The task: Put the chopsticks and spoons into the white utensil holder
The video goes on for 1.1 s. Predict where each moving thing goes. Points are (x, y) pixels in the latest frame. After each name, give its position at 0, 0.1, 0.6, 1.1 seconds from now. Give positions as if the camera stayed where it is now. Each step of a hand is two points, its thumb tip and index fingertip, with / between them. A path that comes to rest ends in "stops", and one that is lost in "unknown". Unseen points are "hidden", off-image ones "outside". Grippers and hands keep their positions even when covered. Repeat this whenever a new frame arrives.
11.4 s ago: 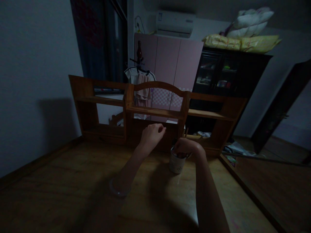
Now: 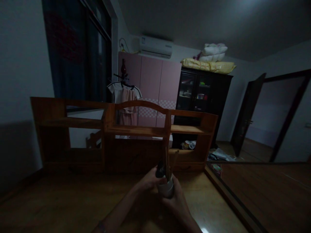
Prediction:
left hand: (167, 181)/(168, 170) (166, 178)/(168, 170) (162, 167)/(167, 167) (162, 169)/(167, 164)

